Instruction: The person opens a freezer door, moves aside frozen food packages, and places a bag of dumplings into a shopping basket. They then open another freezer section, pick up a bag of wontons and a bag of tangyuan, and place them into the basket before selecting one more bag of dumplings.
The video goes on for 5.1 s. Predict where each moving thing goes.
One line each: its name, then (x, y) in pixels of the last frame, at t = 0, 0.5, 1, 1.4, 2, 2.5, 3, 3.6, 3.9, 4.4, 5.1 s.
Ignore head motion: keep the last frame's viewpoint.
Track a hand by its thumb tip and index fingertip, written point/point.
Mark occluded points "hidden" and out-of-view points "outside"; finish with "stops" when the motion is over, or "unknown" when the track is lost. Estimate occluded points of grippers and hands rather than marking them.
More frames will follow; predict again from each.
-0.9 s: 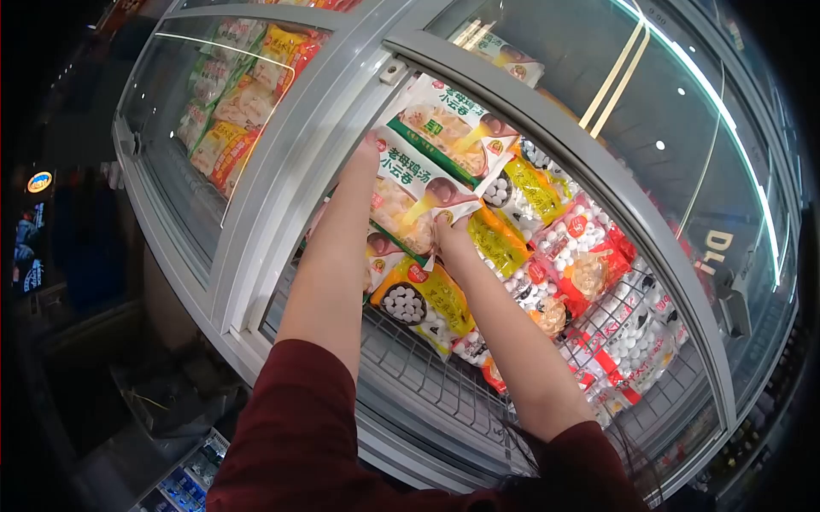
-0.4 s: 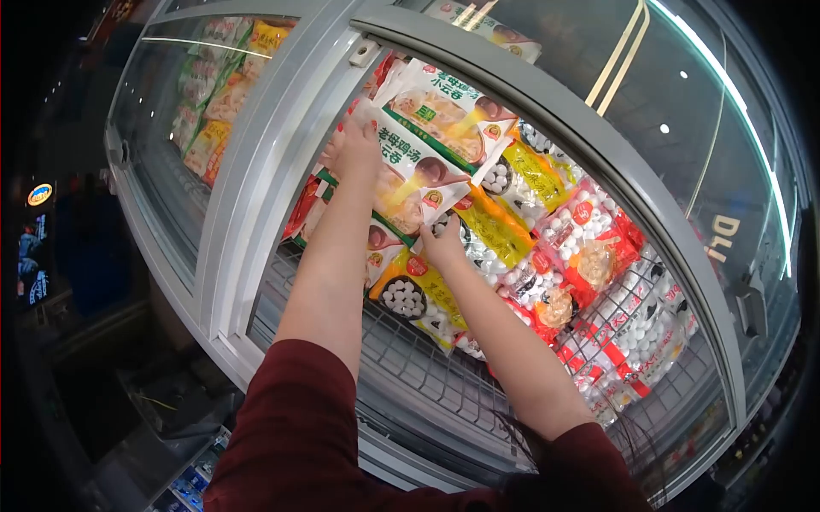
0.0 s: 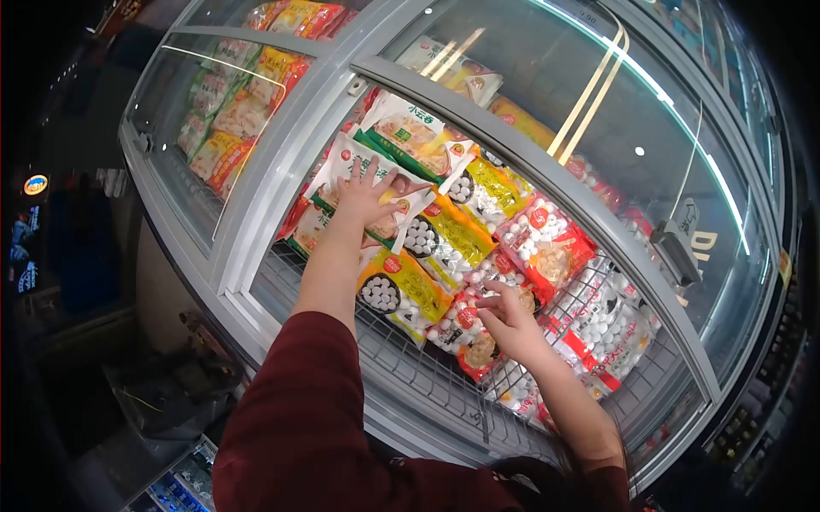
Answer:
white and green wonton bag: (315, 232) (315, 232) (333, 243) (325, 233) (319, 246) (319, 246) (319, 246) hidden hidden hidden hidden
sliding glass freezer door: (609, 122) (609, 122) (609, 122) (609, 122) (624, 127) (622, 174) (556, 274) (525, 332) (470, 324) stops
black shopping basket with orange handle: hidden hidden hidden hidden (325, 426) (325, 426) (325, 426) (325, 426) (296, 439) (286, 441) (240, 410)
left hand: (398, 208)/(395, 171) (340, 258)/(343, 225) (359, 279)/(369, 248) (350, 250)/(357, 230) (582, 306)/(619, 261) (578, 296)/(599, 255) (450, 445)/(463, 412) (288, 491)/(278, 482) (271, 494)/(266, 486) (262, 501)/(257, 495) (260, 485)/(265, 486)
right hand: (480, 313)/(486, 284) (548, 368)/(553, 340) (526, 367)/(529, 346) (529, 376)/(531, 354) (664, 253)/(686, 230) (629, 316)/(651, 290) (496, 455)/(519, 439) (467, 465)/(496, 458) (400, 476)/(408, 488) (275, 509)/(279, 496) (272, 491)/(266, 482)

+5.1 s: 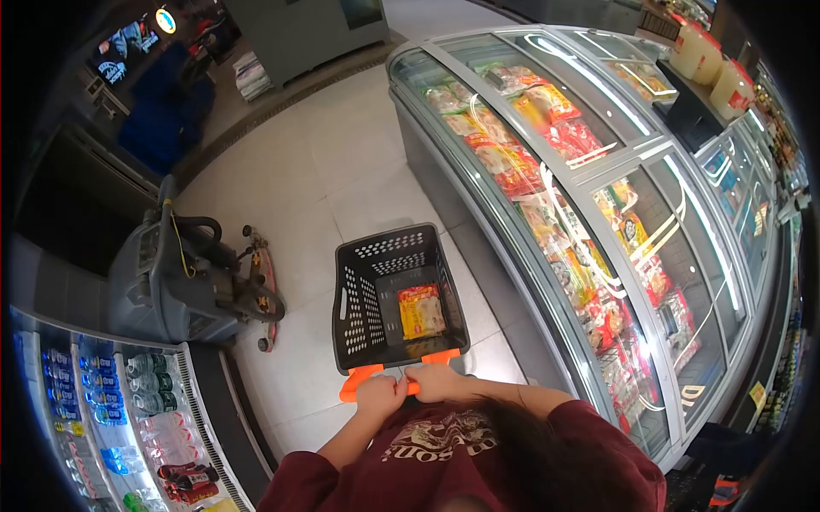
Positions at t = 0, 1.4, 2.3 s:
black shopping basket with orange handle: (398, 301) (353, 125) (330, 150)
left hand: (403, 379)/(391, 389) (311, 142)/(306, 149) (244, 150)/(239, 150)
right hand: (417, 391)/(412, 379) (391, 101)/(387, 97) (497, 87)/(507, 80)

